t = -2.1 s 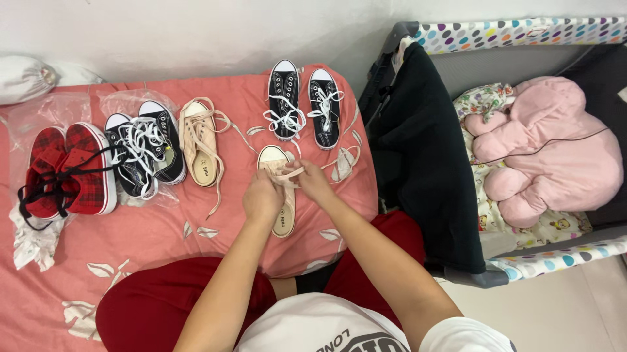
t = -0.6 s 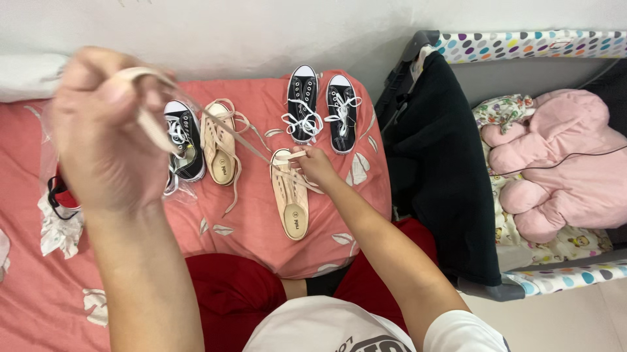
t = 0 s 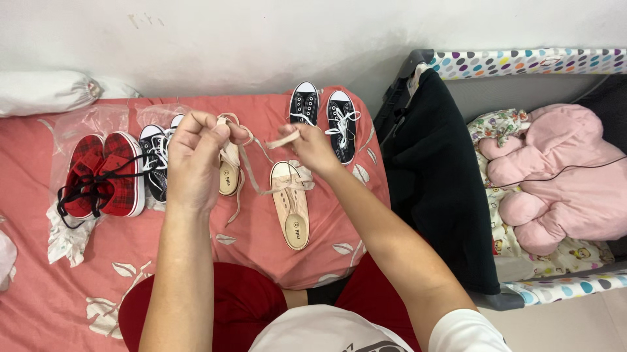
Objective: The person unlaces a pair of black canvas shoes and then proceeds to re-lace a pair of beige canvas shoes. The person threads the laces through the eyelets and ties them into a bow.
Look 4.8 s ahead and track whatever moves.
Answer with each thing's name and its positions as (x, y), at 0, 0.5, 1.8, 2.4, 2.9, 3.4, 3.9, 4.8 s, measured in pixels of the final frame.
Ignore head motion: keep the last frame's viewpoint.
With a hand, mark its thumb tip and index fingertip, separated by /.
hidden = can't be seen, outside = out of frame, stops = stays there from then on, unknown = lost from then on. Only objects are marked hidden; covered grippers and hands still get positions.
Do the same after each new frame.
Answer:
beige shoelace: (259, 180) (259, 193) (270, 140) (287, 175) (283, 179) (285, 177) (279, 174) (284, 178)
left hand: (222, 126)/(218, 127) (227, 118)/(220, 118) (221, 29)/(223, 27) (244, 174)/(234, 166) (284, 192)/(270, 184) (281, 193)/(270, 183) (274, 193)/(268, 189) (272, 182)/(272, 177)
right hand: (287, 130)/(278, 134) (277, 66)/(261, 68) (278, 11)/(265, 22) (303, 173)/(300, 168) (290, 185)/(287, 181) (293, 176)/(291, 173) (292, 147)/(287, 138) (293, 177)/(291, 173)

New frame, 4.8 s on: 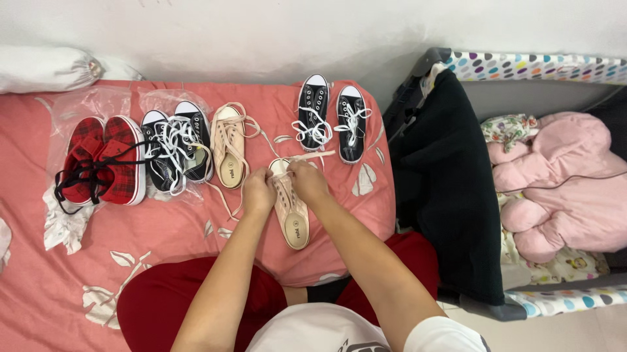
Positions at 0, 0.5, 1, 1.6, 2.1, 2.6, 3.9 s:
beige shoelace: (282, 174) (287, 164) (279, 168) (270, 177) (269, 181) (267, 182) (269, 96)
left hand: (268, 178)/(269, 173) (281, 169)/(275, 170) (269, 149)/(263, 148) (216, 181)/(208, 184) (215, 185)/(206, 195) (227, 198)/(221, 199) outside
right hand: (291, 173)/(290, 169) (294, 179)/(293, 174) (296, 177)/(291, 170) (309, 103)/(302, 93) (345, 72)/(331, 53) (279, 129)/(265, 122) outside

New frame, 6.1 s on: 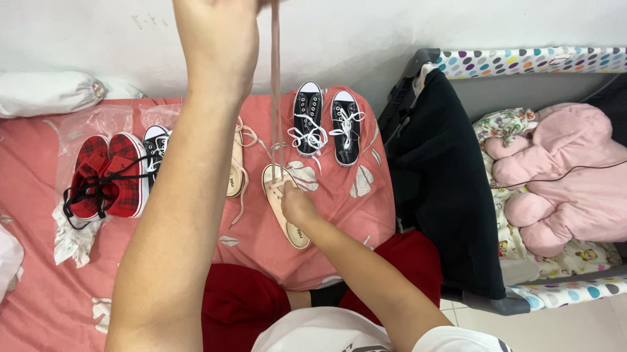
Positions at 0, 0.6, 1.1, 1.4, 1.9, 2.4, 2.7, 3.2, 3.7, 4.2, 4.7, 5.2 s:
beige shoelace: (276, 108) (267, 145) (270, 152) (270, 152) (270, 152) (274, 169) (275, 171) (298, 172) (316, 170) (303, 153) (311, 146) (296, 180)
left hand: outside (245, 135)/(238, 116) (279, 200)/(271, 197) (279, 201)/(273, 201) (279, 202)/(272, 202) (278, 203)/(272, 201) (278, 206)/(271, 184) (280, 204)/(273, 183) (322, 181)/(311, 163) (290, 152)/(293, 157) (301, 110)/(296, 109) (291, 197)/(283, 189)
right hand: (284, 198)/(289, 192) (294, 189)/(292, 183) (292, 199)/(280, 188) (290, 199)/(279, 180) (283, 198)/(288, 192) (278, 184)/(290, 185) (288, 175)/(291, 180) (364, 145)/(354, 150) (357, 150)/(355, 164) (326, 171)/(336, 172) (314, 179)/(313, 178) (306, 184)/(306, 180)

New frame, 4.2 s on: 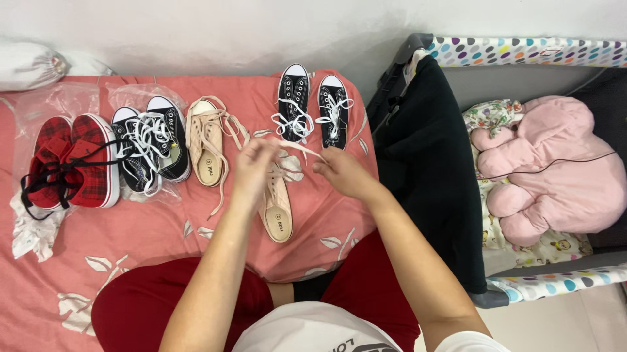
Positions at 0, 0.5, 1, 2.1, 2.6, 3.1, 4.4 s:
beige shoelace: (288, 146) (297, 138) (279, 173) (276, 171) (283, 169) (282, 170) (256, 177)
left hand: (274, 145)/(277, 150) (287, 98)/(281, 97) (274, 191)/(265, 183) (279, 190)/(271, 180) (279, 186)/(282, 176) (275, 181)/(274, 180) (191, 176)/(170, 174)
right hand: (312, 166)/(323, 166) (299, 172)/(297, 171) (289, 176)/(289, 172) (280, 177)/(289, 171) (288, 173)/(293, 166) (281, 183)/(290, 168) (284, 178)/(287, 174)

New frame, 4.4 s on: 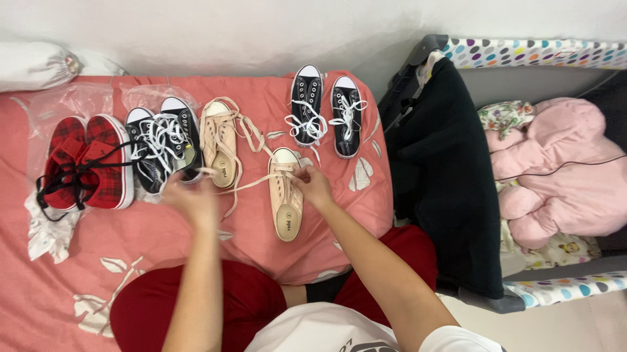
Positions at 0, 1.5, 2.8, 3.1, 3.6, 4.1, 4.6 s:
beige shoelace: (265, 178) (274, 183) (276, 186) (281, 181) (282, 173) (281, 173) (277, 171)
left hand: (200, 177)/(180, 175) (262, 188)/(264, 190) (257, 185)/(255, 194) (286, 199)/(274, 197) (280, 188)/(280, 182) (277, 173)/(272, 174) (274, 181)/(275, 176)
right hand: (292, 180)/(295, 176) (290, 197)/(300, 172) (295, 172)/(295, 166) (293, 169)/(293, 167) (291, 174)/(294, 169) (295, 177)/(294, 170) (287, 195)/(285, 178)

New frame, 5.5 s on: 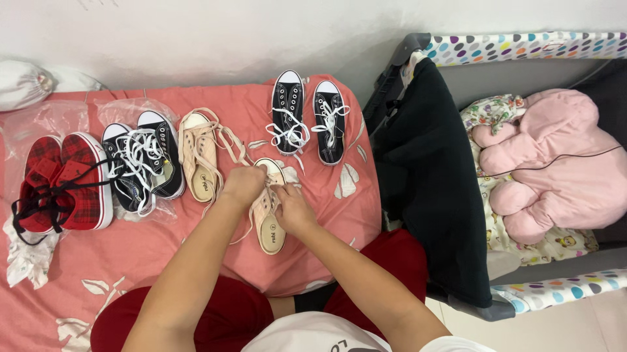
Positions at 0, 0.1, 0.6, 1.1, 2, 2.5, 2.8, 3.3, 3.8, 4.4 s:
beige shoelace: (240, 159) (240, 159) (241, 159) (242, 156) (241, 153) (245, 154) (250, 161) (231, 173) (235, 182) (263, 184)
left hand: (258, 177)/(258, 176) (260, 177)/(260, 176) (270, 183)/(268, 184) (270, 179)/(269, 179) (270, 187)/(273, 176) (268, 183)/(268, 181) (279, 180)/(268, 184) (164, 164)/(177, 177) (255, 196)/(250, 192) (265, 190)/(260, 193)
right hand: (282, 208)/(272, 185) (282, 208)/(273, 186) (280, 209)/(274, 190) (284, 210)/(275, 189) (283, 210)/(274, 188) (284, 210)/(276, 188) (277, 218)/(276, 189) (278, 193)/(277, 181) (277, 184)/(283, 182) (281, 182)/(286, 181)

